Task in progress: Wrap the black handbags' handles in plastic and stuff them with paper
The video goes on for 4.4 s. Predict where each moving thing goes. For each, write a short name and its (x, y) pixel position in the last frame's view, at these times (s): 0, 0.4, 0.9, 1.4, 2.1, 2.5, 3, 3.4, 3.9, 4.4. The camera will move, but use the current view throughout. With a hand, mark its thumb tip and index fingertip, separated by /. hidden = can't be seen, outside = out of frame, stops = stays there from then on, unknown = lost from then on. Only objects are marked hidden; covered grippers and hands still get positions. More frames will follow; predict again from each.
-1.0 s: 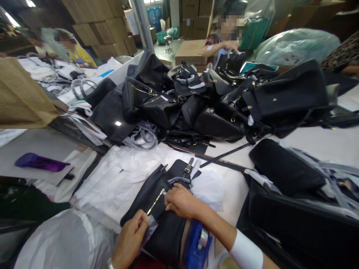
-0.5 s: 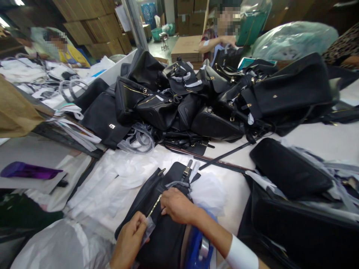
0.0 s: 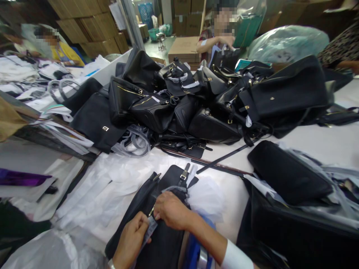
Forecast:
long clear plastic handle sleeve: (149, 230) (145, 230) (152, 231) (152, 230) (151, 230) (152, 231) (154, 228) (157, 227) (156, 225) (155, 224)
left hand: (150, 219)/(148, 228) (151, 211)/(149, 221) (161, 213)/(159, 220) (163, 209)/(163, 215) (165, 207)/(163, 209) (163, 207)/(164, 210) (167, 203)/(167, 204) (165, 202)/(166, 205) (164, 203)/(166, 204) (163, 201)/(164, 202)
right hand: (159, 216)/(158, 216) (170, 210)/(169, 209) (169, 214)/(166, 213) (170, 212)/(169, 211) (158, 243)/(150, 232) (176, 204)/(173, 204) (172, 211)/(172, 211) (176, 193)/(170, 194) (172, 197)/(165, 198) (171, 196)/(166, 193)

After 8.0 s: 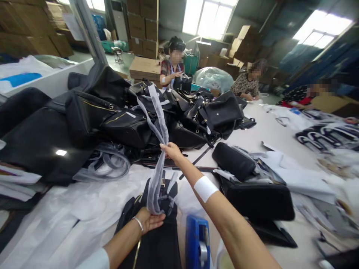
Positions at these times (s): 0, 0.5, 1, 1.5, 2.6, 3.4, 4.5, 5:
long clear plastic handle sleeve: (162, 153) (157, 161) (161, 159) (160, 159) (156, 160) (155, 157) stops
left hand: (159, 206)/(161, 208) (159, 206)/(160, 207) (160, 204)/(163, 196) (158, 193)/(158, 198) (155, 201)/(155, 200) (160, 189)/(162, 196) (157, 177)/(158, 179) (158, 182)/(159, 184)
right hand: (163, 145)/(164, 147) (156, 212)/(163, 187) (166, 200)/(174, 181) unknown

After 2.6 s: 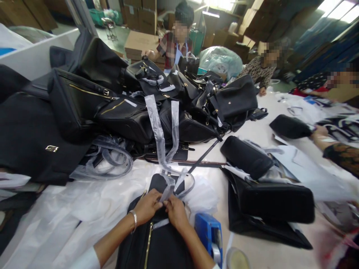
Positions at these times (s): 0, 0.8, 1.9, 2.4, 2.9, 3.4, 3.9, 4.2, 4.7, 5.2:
left hand: (163, 204)/(163, 201) (170, 193)/(172, 200) (165, 179)/(166, 178) (166, 183)/(166, 185) (166, 191)/(166, 190) (166, 178)/(173, 182) (168, 178)/(172, 181) (170, 178)/(171, 182) (166, 168)/(167, 173) (170, 176)/(169, 178)
right hand: (167, 203)/(162, 202) (164, 208)/(158, 207) (162, 214)/(158, 222) (165, 213)/(160, 223) (164, 209)/(158, 212) (164, 199)/(161, 202) (164, 203)/(161, 202) (165, 206)/(162, 204) (163, 206)/(162, 208) (162, 208)/(161, 209)

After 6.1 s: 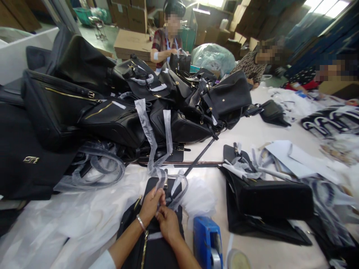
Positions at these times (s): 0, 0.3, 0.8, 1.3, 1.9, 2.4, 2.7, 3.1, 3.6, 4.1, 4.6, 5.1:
long clear plastic handle sleeve: (153, 155) (152, 157) (153, 162) (152, 163) (153, 162) (152, 163) (152, 163) (152, 158) (151, 163) (148, 161) (150, 159) (153, 159)
left hand: (163, 189)/(164, 196) (162, 199)/(164, 205) (152, 195)/(157, 200) (157, 194)/(156, 198) (159, 200)/(159, 208) (156, 198)/(161, 203) (156, 177)/(164, 179) (154, 165)/(162, 168) (140, 184)/(142, 188) (157, 189)/(157, 183) (172, 184)/(173, 188) (168, 186)/(171, 191)
right hand: (157, 215)/(157, 219) (168, 201)/(166, 198) (155, 220)/(150, 229) (155, 219)/(148, 232) (156, 219)/(147, 220) (156, 208)/(149, 209) (157, 196)/(154, 203) (156, 199)/(155, 205) (181, 206)/(180, 202) (173, 204)/(173, 209) (170, 212)/(163, 209) (167, 211)/(161, 209)

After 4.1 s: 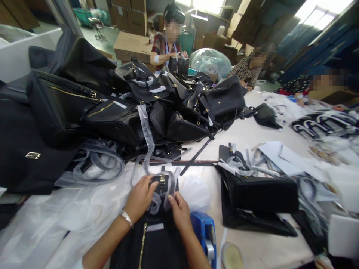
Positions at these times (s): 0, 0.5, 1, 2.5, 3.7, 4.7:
left hand: (156, 183)/(156, 178) (170, 179)/(171, 183) stops
right hand: (171, 197)/(171, 202) (168, 204)/(161, 202) (166, 203)/(160, 202) (169, 200)/(163, 205) (175, 223)/(170, 219) (210, 188)/(206, 181)

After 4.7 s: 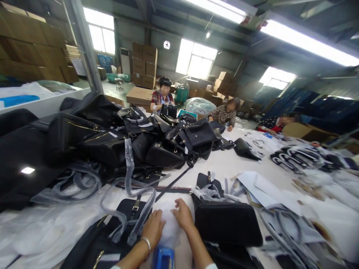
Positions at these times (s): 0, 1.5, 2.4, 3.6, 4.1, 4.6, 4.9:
black handbag with gold zipper: (109, 239) (109, 239) (109, 239) outside outside outside outside
white paper sheet: (168, 217) (170, 211) (162, 234) outside outside outside outside
right hand: (175, 211)/(173, 205) (182, 198)/(181, 198) (178, 221)/(177, 221) outside outside unknown

